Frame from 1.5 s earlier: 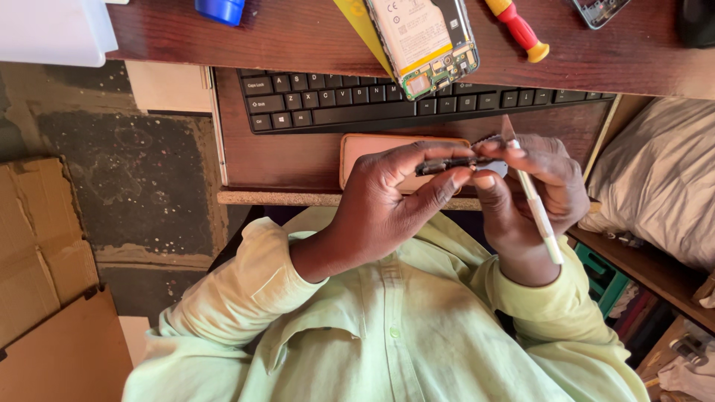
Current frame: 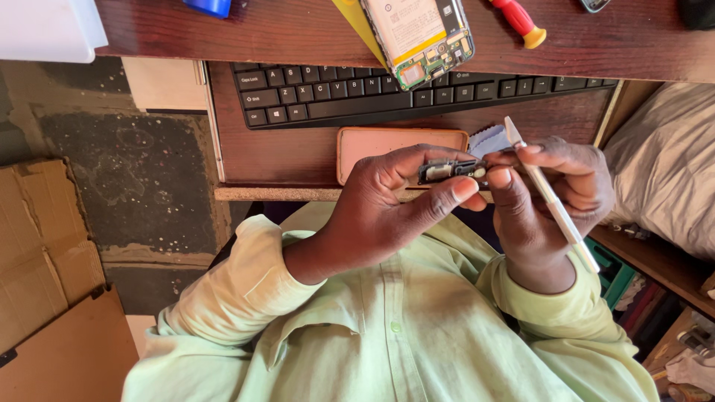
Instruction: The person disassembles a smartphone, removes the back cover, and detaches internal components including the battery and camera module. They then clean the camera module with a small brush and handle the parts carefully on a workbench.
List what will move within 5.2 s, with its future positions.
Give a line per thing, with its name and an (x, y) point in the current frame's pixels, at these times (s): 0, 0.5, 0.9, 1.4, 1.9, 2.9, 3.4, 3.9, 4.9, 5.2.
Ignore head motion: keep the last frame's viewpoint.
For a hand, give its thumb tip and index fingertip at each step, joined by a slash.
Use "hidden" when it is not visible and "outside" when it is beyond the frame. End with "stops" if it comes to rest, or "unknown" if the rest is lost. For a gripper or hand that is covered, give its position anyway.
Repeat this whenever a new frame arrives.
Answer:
silver craft knife: (552, 199) (550, 230) (548, 231) (546, 229) (547, 230) (545, 240) (542, 237) (523, 244) (535, 236) (535, 235)
black phone speaker module: (460, 170) (466, 203) (464, 202) (462, 199) (461, 197) (458, 193) (451, 178) (438, 180) (456, 175) (458, 176)
left hand: (463, 192)/(477, 170) (464, 216)/(481, 185) (463, 218)/(479, 186) (465, 215)/(474, 184) (465, 212)/(471, 188) (465, 206)/(466, 187) (456, 197)/(458, 191) (452, 200)/(446, 189) (439, 179)/(452, 196) (450, 185)/(453, 200)
right hand: (501, 173)/(532, 159) (499, 205)/(539, 190) (497, 206)/(542, 191) (499, 203)/(539, 191) (498, 205)/(539, 191) (486, 207)/(535, 197) (484, 205)/(526, 187) (465, 207)/(509, 192) (478, 205)/(531, 185) (482, 212)/(531, 185)

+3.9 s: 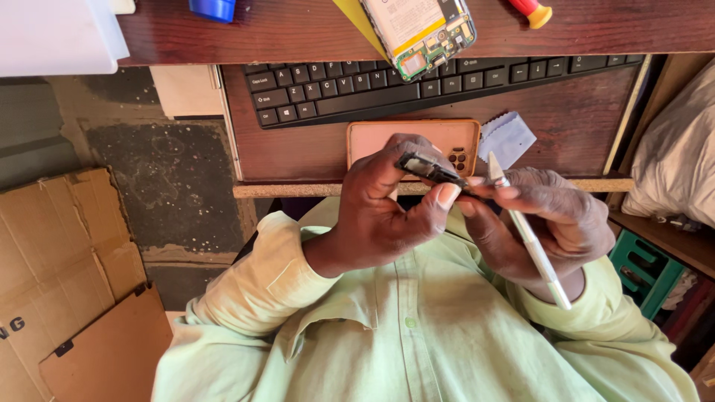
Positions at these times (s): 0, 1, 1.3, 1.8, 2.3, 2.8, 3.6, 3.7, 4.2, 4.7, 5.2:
silver craft knife: (528, 234) (540, 226) (540, 225) (547, 212) (564, 207) (588, 202) (574, 198) (575, 198) (567, 197) (553, 201) (554, 212)
black phone speaker module: (438, 173) (456, 167) (457, 168) (455, 167) (472, 147) (493, 202) (485, 221) (486, 221) (475, 219) (459, 215) (451, 197)
left hand: (451, 193)/(446, 182) (438, 173)/(453, 189) (449, 177)/(454, 193) (455, 182)/(468, 190) (469, 210)/(454, 187) (488, 216)/(517, 177) (494, 225)/(517, 204) (495, 224)/(518, 205) (497, 233)/(495, 211) (490, 236)/(498, 198) (477, 214)/(467, 195)
right hand: (468, 199)/(511, 182) (481, 197)/(532, 173) (484, 204)/(532, 173) (491, 173)/(516, 165) (503, 179)/(527, 172) (540, 211)/(554, 194) (534, 217)/(546, 198) (532, 218)/(544, 199) (525, 220)/(537, 202) (503, 216)/(513, 204) (503, 204)/(507, 200)

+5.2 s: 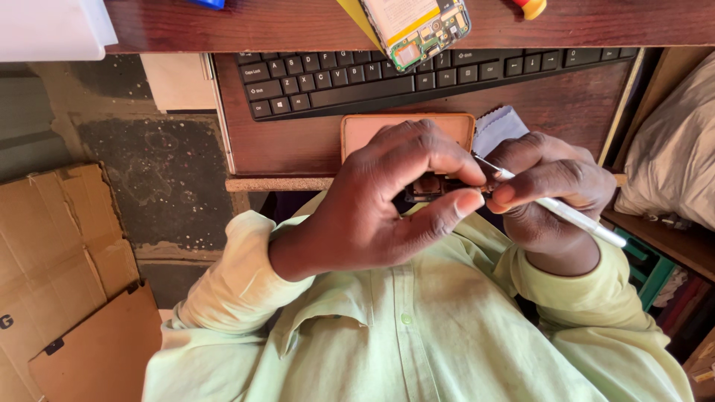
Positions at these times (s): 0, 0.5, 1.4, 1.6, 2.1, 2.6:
silver craft knife: (552, 204) (548, 188) (550, 178) (551, 178) (549, 184) (547, 202)
left hand: (475, 205)/(465, 185) (462, 184)/(461, 184) (472, 182)/(469, 179) (468, 184)/(470, 176) (468, 190)/(461, 180) (455, 190)/(469, 173)
right hand: (501, 197)/(505, 192) (497, 196)/(507, 181) (513, 190)/(513, 174) (512, 190)/(514, 174) (500, 190)/(512, 178) (494, 185)/(510, 180)

